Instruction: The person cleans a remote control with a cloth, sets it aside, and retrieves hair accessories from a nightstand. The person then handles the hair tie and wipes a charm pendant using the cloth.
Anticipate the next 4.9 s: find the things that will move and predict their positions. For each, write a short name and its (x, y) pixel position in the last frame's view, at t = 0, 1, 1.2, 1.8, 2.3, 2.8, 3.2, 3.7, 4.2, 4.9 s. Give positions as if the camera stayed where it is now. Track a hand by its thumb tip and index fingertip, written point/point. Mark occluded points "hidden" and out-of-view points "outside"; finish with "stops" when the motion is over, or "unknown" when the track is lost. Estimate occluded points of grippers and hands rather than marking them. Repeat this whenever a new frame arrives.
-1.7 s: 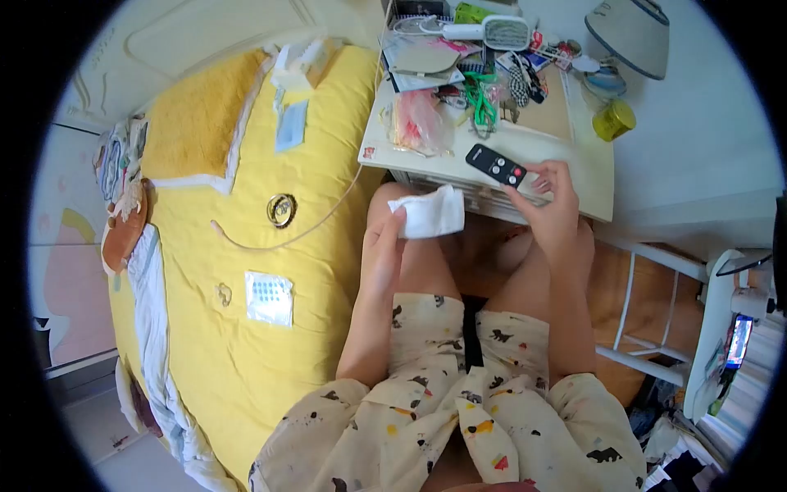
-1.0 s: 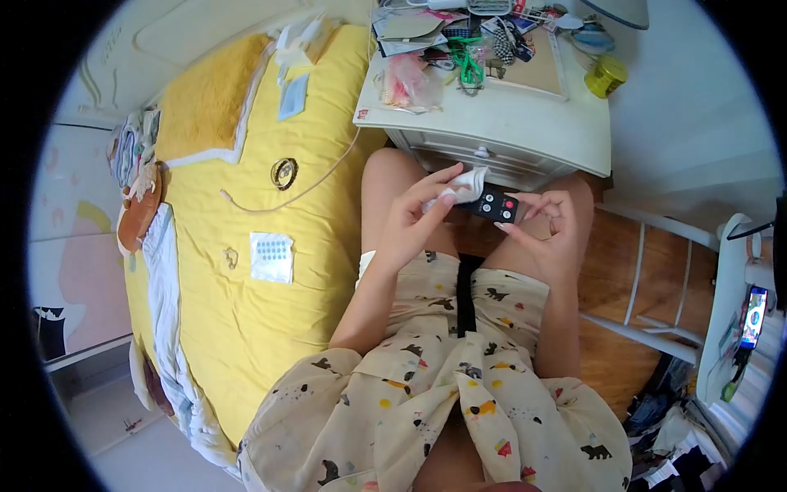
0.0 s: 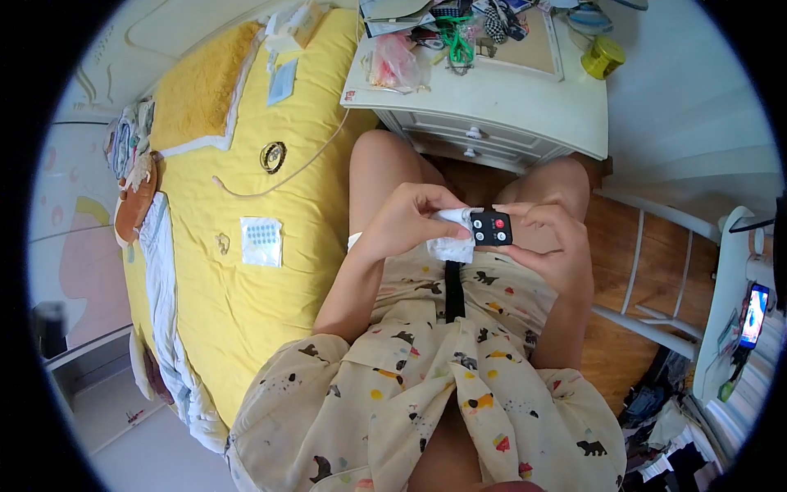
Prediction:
small black remote control: (484, 228) (514, 224) (517, 219) (524, 203) (519, 202) (524, 210) (519, 207) (511, 215) (522, 212) (536, 198)
white cleaning cloth: (451, 236) (463, 212) (461, 198) (488, 202) (451, 195) (497, 196) (474, 207) (494, 194) (503, 195) (508, 209)
left hand: (464, 235)/(468, 217) (460, 195)/(490, 197) (439, 171)/(481, 174) (472, 222)/(497, 191) (435, 202)/(456, 186) (472, 214)/(499, 193) (452, 222)/(474, 206) (473, 213)/(495, 188) (480, 218)/(502, 195) (478, 232)/(505, 212)
right hand: (507, 247)/(520, 220) (517, 253)/(527, 200) (528, 240)/(535, 192) (522, 213)/(541, 181) (529, 219)/(546, 182) (500, 226)/(526, 183) (511, 224)/(531, 182) (496, 228)/(518, 187) (499, 222)/(527, 184) (517, 214)/(538, 182)

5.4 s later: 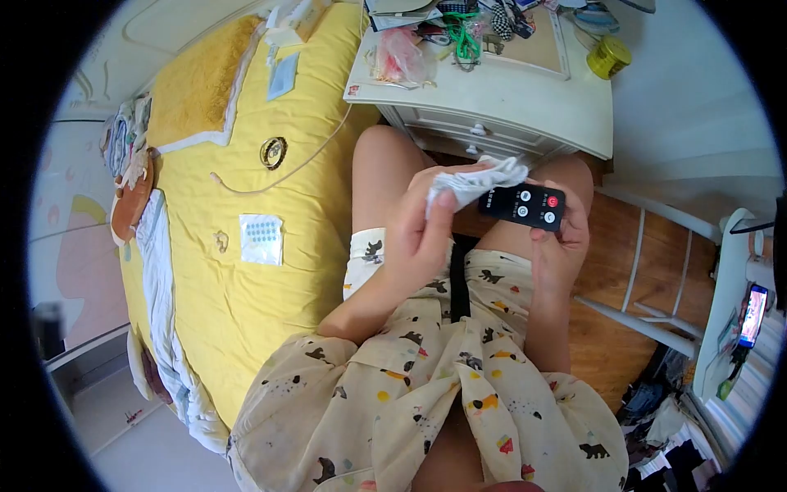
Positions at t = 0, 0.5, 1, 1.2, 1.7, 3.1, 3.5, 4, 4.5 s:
small black remote control: (521, 204) (554, 205) (530, 209) (523, 210) (538, 204) (513, 215) (497, 216) (496, 208) (514, 202)
white cleaning cloth: (477, 183) (524, 220) (491, 217) (467, 200) (491, 191) (499, 194) (485, 197) (476, 194) (451, 179)
left hand: (450, 191)/(477, 175) (483, 242)/(519, 227) (452, 236)/(479, 224) (437, 203)/(460, 195) (468, 206)/(490, 186) (486, 215)/(498, 190) (474, 200)/(491, 190) (459, 194)/(479, 188) (424, 173)/(446, 166)
right hand: (525, 229)/(550, 183) (553, 225)/(552, 185) (545, 231)/(544, 186) (546, 231)/(545, 185) (560, 227)/(561, 182) (497, 227)/(520, 190) (496, 225)/(509, 193) (495, 217)/(503, 190) (505, 218)/(523, 179)

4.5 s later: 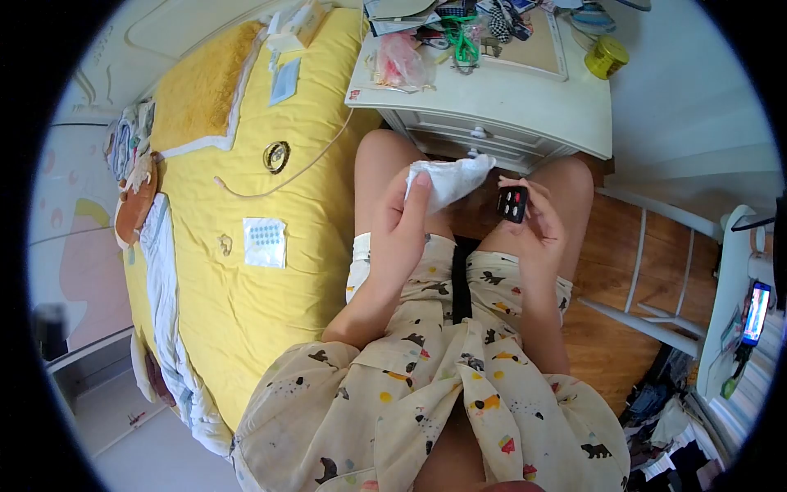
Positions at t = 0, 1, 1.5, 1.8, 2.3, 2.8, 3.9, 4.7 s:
small black remote control: (513, 203) (506, 213) (503, 206) (502, 202) (500, 205) (518, 211) (521, 233) (523, 209)
white cleaning cloth: (449, 181) (503, 195) (495, 203) (477, 195) (479, 175) (516, 190) (535, 208) (465, 195)
left hand: (423, 175)/(445, 168) (491, 213)/(505, 193) (483, 210)/(492, 194) (462, 195)/(472, 192) (461, 182)/(471, 168) (501, 208)/(517, 192) (504, 225)/(531, 212) (442, 203)/(463, 186)
right hand: (503, 219)/(521, 180) (499, 220)/(510, 192) (501, 214)/(521, 182) (493, 210)/(514, 179) (505, 217)/(500, 188) (502, 216)/(503, 193) (542, 219)/(531, 194) (546, 216)/(523, 185)

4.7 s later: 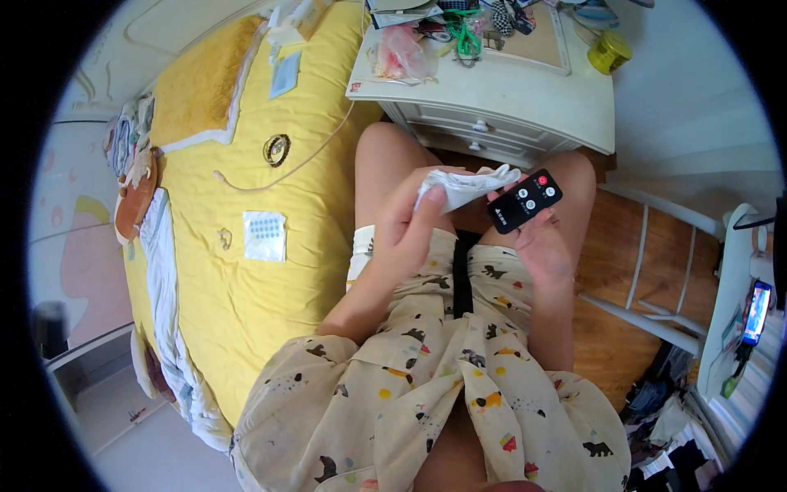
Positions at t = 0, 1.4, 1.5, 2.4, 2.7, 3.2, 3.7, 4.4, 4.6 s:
small black remote control: (525, 202) (538, 200) (532, 201) (533, 197) (528, 192) (500, 194) (497, 196) (717, 285) (735, 306)
white cleaning cloth: (467, 186) (498, 206) (480, 199) (454, 173) (444, 168) (443, 164) (451, 170) (435, 158) (438, 157)
left hand: (444, 193)/(465, 176) (469, 227)/(492, 209) (457, 208)/(476, 191) (439, 184)/(449, 167) (421, 168)/(437, 162) (423, 170)/(436, 159) (424, 167)/(442, 160) (403, 149)/(417, 143) (406, 148)/(419, 142)
right hand: (549, 209)/(525, 177) (543, 219)/(537, 177) (543, 217)/(536, 175) (553, 212)/(535, 174) (515, 214)/(525, 172) (502, 213)/(527, 177) (501, 213)/(527, 178) (714, 299)/(714, 281) (737, 318)/(738, 296)

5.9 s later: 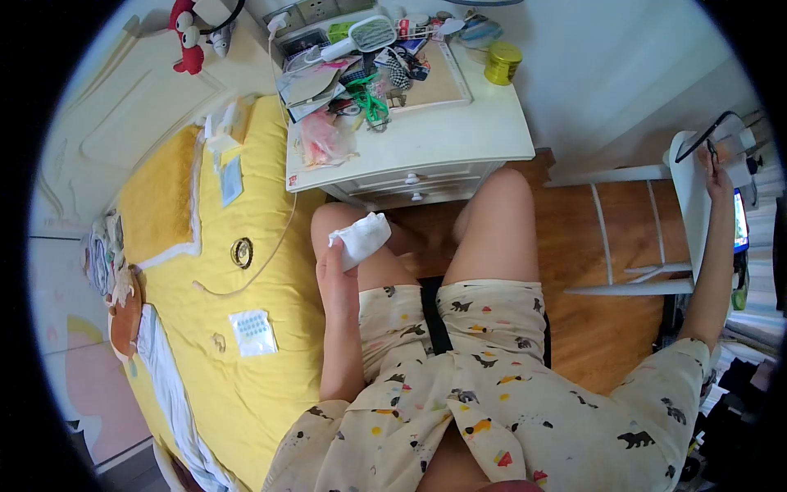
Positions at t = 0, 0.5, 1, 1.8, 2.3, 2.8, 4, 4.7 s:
white cleaning cloth: (362, 239) (358, 245) (356, 243) (370, 221) (370, 217) (367, 217) (367, 215) (447, 249)
clear bag of pink and white hair accessories: (382, 87) (382, 87) (382, 87) (382, 87) (380, 87) (408, 108) (412, 229) (417, 225)
left hand: (332, 240)/(347, 231) (329, 246)/(345, 240) (330, 246)/(345, 239) (346, 222)/(358, 214) (347, 216)/(359, 210) (343, 215)/(357, 207) (354, 229)/(366, 213) (441, 289)/(444, 263)
right hand: (713, 156)/(708, 147) (715, 151)/(708, 143) (717, 149)/(707, 144) (439, 103)/(443, 111) (378, 80)/(394, 84) (432, 103)/(432, 105) (444, 219)/(437, 228) (478, 231)/(459, 227)

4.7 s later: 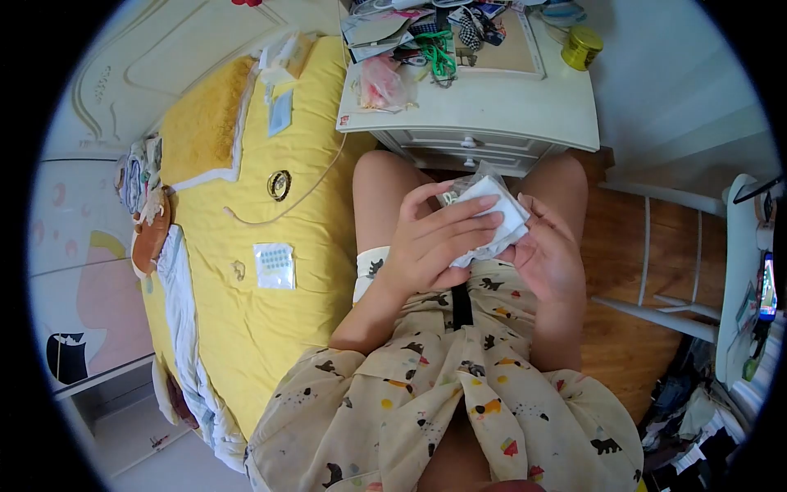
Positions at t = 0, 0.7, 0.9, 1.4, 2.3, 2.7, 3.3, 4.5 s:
white cleaning cloth: (494, 219) (425, 178) (420, 176) (480, 203) (476, 179) (435, 169) (430, 175) (421, 178)
clear bag of pink and white hair accessories: (467, 187) (510, 184) (498, 185) (511, 179) (480, 211) (467, 198) (476, 196) (474, 212)
left hand: (479, 261)/(487, 234) (387, 179)/(413, 166) (384, 180)/(406, 165) (461, 232)/(478, 206) (454, 206)/(469, 178) (415, 179)/(425, 164) (410, 181)/(424, 169) (402, 189)/(416, 173)
right hand: (531, 209)/(511, 200) (560, 186)/(538, 183) (551, 188)/(529, 187) (548, 183)/(530, 179) (510, 199)/(497, 204) (512, 191)/(492, 190) (514, 191)/(496, 169) (504, 192)/(477, 182)

